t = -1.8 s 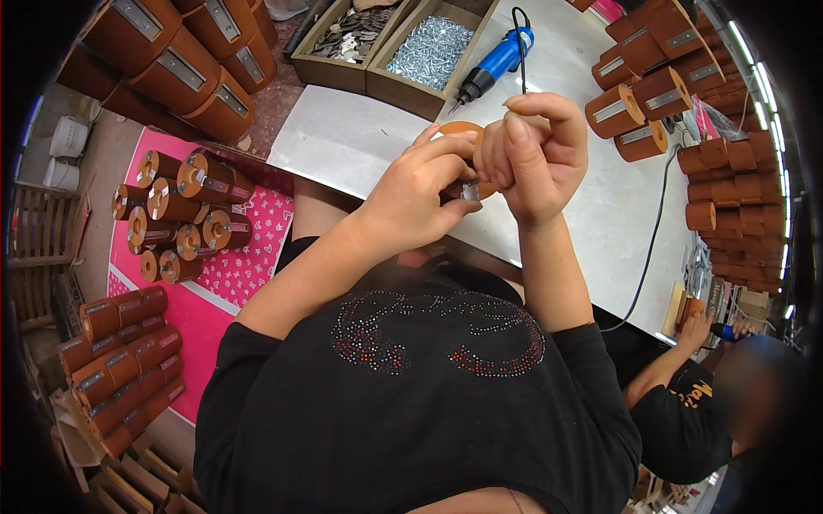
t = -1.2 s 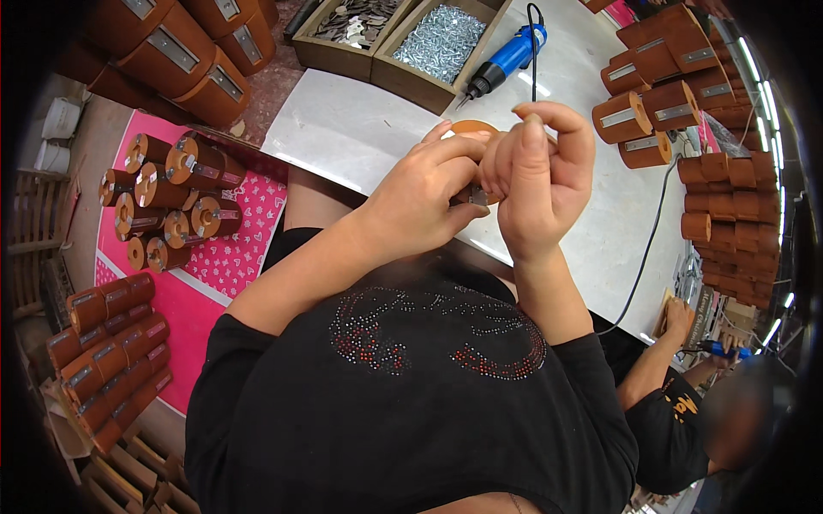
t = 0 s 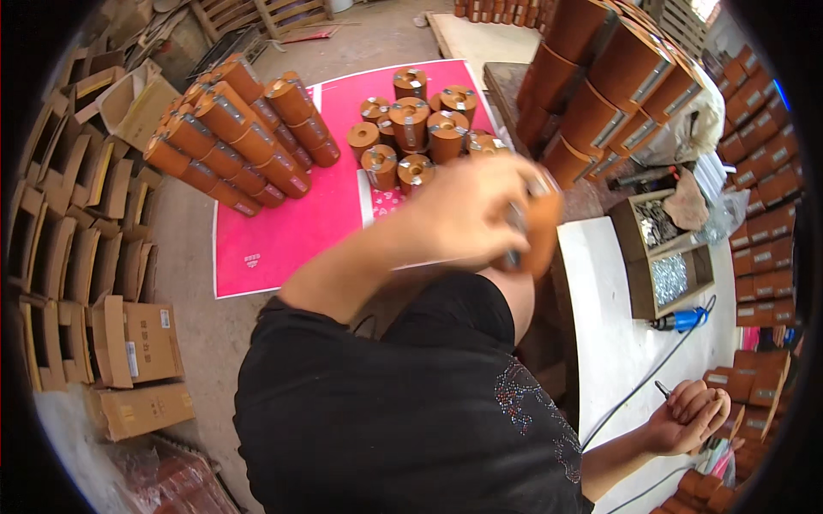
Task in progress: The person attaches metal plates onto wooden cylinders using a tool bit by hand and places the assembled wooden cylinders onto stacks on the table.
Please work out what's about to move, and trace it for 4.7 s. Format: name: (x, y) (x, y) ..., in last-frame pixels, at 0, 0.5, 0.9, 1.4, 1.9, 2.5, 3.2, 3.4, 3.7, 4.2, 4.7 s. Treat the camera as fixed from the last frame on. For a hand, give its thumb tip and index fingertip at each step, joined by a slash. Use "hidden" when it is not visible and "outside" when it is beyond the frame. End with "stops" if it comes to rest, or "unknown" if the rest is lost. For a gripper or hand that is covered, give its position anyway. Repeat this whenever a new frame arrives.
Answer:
wooden cylinder with metal plates: (530, 225) (273, 58) (274, 64) (272, 67) (281, 66) stops
wooden cylinder with metal plates: (446, 199) (446, 199) (446, 199) (446, 199) (446, 199) (456, 201) (630, 344) (632, 374) stops
small hand screwdriver with tool bit: (666, 392) (653, 361) (652, 355) (648, 350) (644, 356) (648, 387) (653, 426) (649, 448) (648, 433) (655, 398) (654, 397)
left hand: (515, 235)/(516, 208) (277, 47)/(261, 42) (277, 53)/(261, 48) (276, 57)/(258, 53) (390, 139)/(383, 125) (461, 220)/(457, 204) (609, 357)/(627, 343) (610, 382)/(629, 370) (616, 401)/(634, 382) stops
right hand: (718, 404)/(720, 387) (704, 356)/(701, 342) (703, 346)/(699, 333) (700, 343)/(695, 330) (697, 351)/(694, 337) (695, 387)/(695, 373) (694, 438)/(700, 425) (682, 463)/(687, 452) (678, 447)/(680, 439) (683, 401)/(684, 393) (682, 395)/(683, 389)

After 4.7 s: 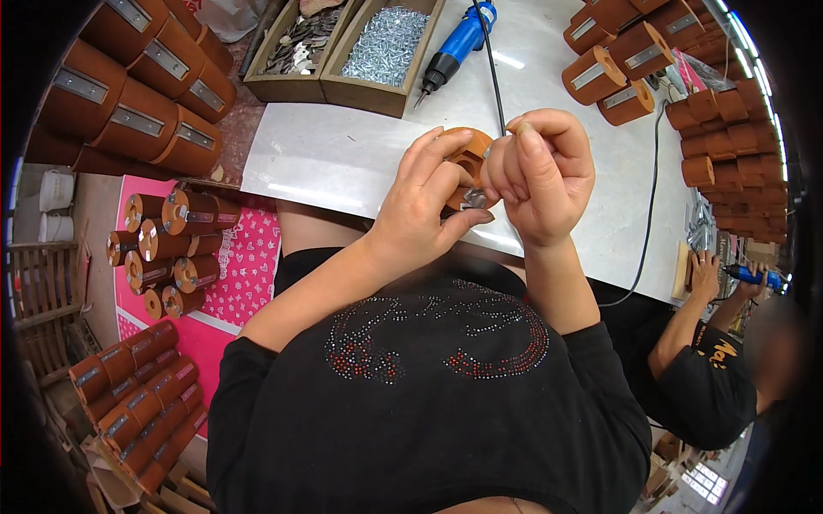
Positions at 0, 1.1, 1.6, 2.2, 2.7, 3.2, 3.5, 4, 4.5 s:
wooden cylinder with metal plates: (465, 170) (458, 167) (456, 171) (445, 162) (409, 152) (420, 159) stops
small hand screwdriver with tool bit: (486, 191) hidden (570, 185) (496, 179) (531, 189) (469, 181) (438, 179) (437, 172) (435, 166)
left hand: (481, 216)/(470, 182) (473, 219)/(472, 160) (442, 206)/(457, 175) (461, 194)/(446, 169) (419, 189)/(417, 157) (442, 196)/(433, 169) (442, 194)/(433, 167) (444, 195)/(433, 175) (443, 204)/(430, 172)
right hand: (527, 136)/(517, 130) (477, 152)/(470, 143) (656, 147)/(650, 137) (546, 109)/(539, 101) (598, 134)/(588, 123) (522, 110)/(517, 100) (477, 105)/(465, 100) (448, 122)/(447, 113) (422, 116)/(410, 66)

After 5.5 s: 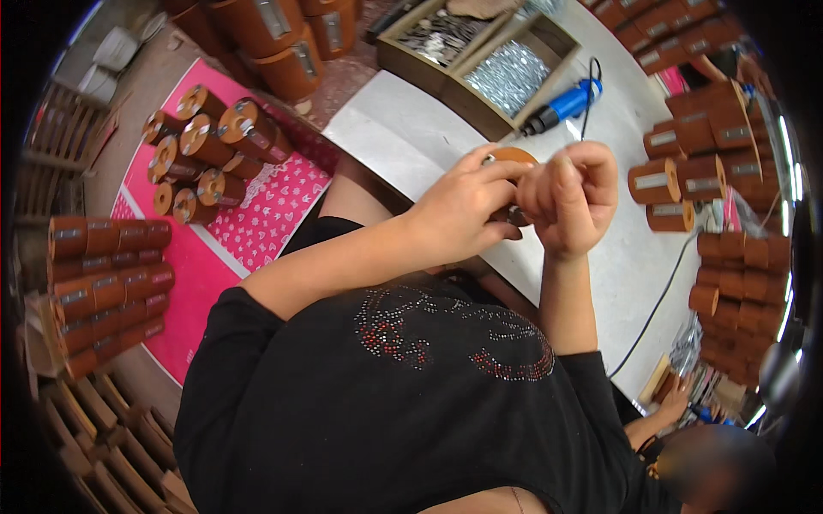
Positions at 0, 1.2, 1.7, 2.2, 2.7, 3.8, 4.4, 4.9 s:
wooden cylinder with metal plates: (509, 182) (159, 249) (166, 252) stops
wooden cylinder with metal plates and dark stripe: (165, 199) (165, 199) (165, 199) (165, 199) (165, 199) (145, 214) (376, 194) (517, 207)
wooden cylinder with metal plates: (193, 207) (193, 207) (193, 207) (193, 207) (199, 206) (205, 219) stops
small hand screwdriver with tool bit: (520, 209) (527, 208) (550, 199) (544, 210) (560, 235) (532, 223) (452, 270) (547, 271)
left hand: (511, 230)/(518, 202) (169, 246)/(156, 244) (173, 255)/(161, 253) (197, 220)/(179, 213) (216, 207)/(198, 207) (156, 214)/(140, 223) (331, 161)/(399, 164) (480, 177)/(487, 186)
right hand: (563, 166)/(561, 160) (585, 150)/(569, 143) (612, 136)/(593, 132) (607, 150)/(589, 135) (630, 191)/(612, 178) (603, 173)/(588, 150) (397, 277)/(433, 176) (519, 252)/(558, 217)

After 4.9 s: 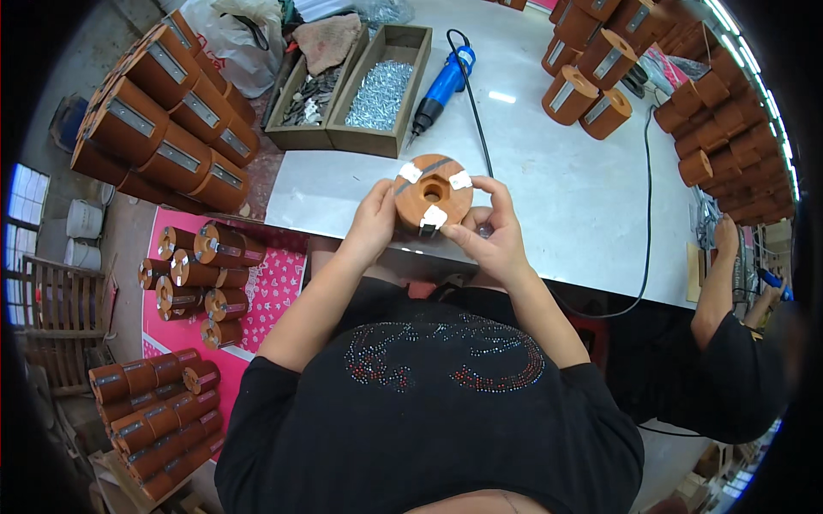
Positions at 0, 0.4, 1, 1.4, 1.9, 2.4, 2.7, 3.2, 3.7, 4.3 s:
wooden cylinder with metal plates and dark stripe: (433, 194) (443, 189) (444, 186) (444, 185) (417, 175) (434, 199) stops
small hand screwdriver with tool bit: (485, 230) (493, 249) (508, 222) (511, 230) (514, 238) (442, 207) (436, 210) (435, 210) hidden hidden
left hand: (396, 189)/(410, 192) (417, 192)/(412, 176) (451, 221)/(444, 200) (459, 217)/(452, 182) (430, 203)/(421, 182) (440, 236)/(435, 220) stops
right hand: (447, 229)/(467, 180) (479, 209)/(483, 181) (544, 161)/(523, 143) (552, 170)/(531, 155) (555, 175)/(532, 160) (492, 146)/(474, 129) (479, 152)/(461, 136) (430, 169)/(412, 156) (437, 154)/(435, 136) (432, 179)/(427, 164)

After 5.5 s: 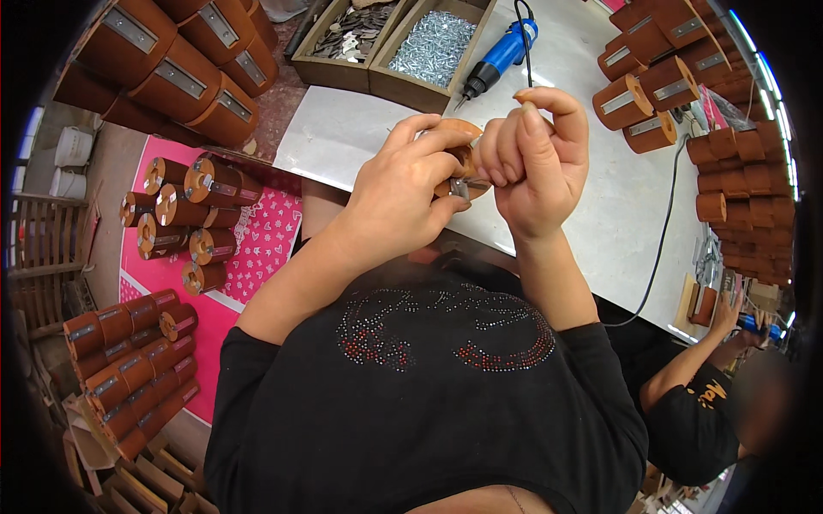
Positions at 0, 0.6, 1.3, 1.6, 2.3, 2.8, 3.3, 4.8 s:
small hand screwdriver with tool bit: (477, 181) (457, 179) hidden hidden hidden (502, 180) (475, 178) hidden
right hand: (538, 116)/(520, 93) (479, 123)/(458, 98) (501, 115)/(457, 134) (475, 95)/(438, 83) (468, 130)/(447, 95) (545, 105)/(547, 87) (504, 107)/(496, 100) (471, 109)/(461, 111)

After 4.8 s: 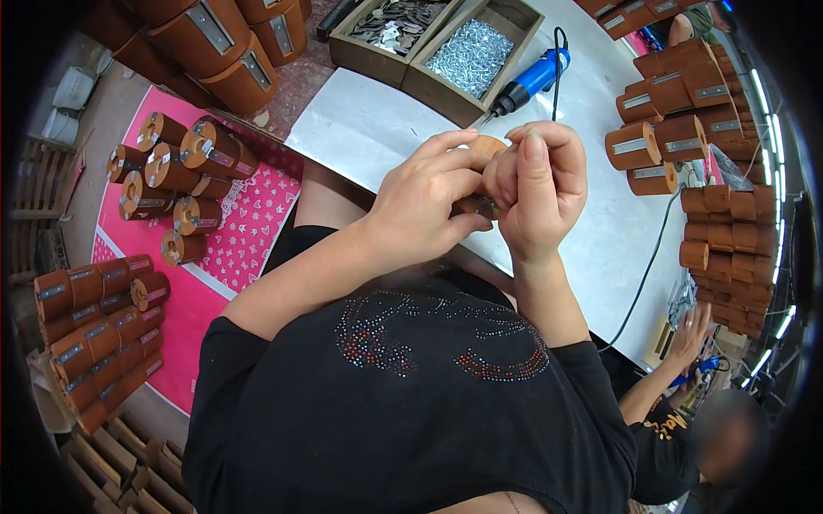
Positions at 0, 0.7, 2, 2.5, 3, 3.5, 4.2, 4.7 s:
wooden cylinder with metal plates and dark stripe: (481, 173) (478, 175) (126, 298) stops
wooden cylinder with metal plates: (183, 247) (183, 247) (183, 247) (183, 247) (192, 259) (264, 197) (515, 193) (515, 194)
small hand screwdriver with tool bit: hidden hidden (468, 195) (472, 206) (525, 228) (542, 238) (578, 269) hidden
left hand: (479, 218)/(483, 193) (480, 204)/(489, 175) (128, 292)/(120, 297) (140, 263)/(124, 264) (207, 252)/(186, 255) (290, 226)/(252, 208) (523, 232)/(508, 198) (520, 234)/(509, 203)
right hand: (528, 136)/(515, 134) (524, 148)/(513, 145) (519, 120)/(492, 126) (528, 135)/(500, 140) (587, 178)/(570, 174) (604, 192)/(586, 191) (628, 239)/(614, 236) unknown

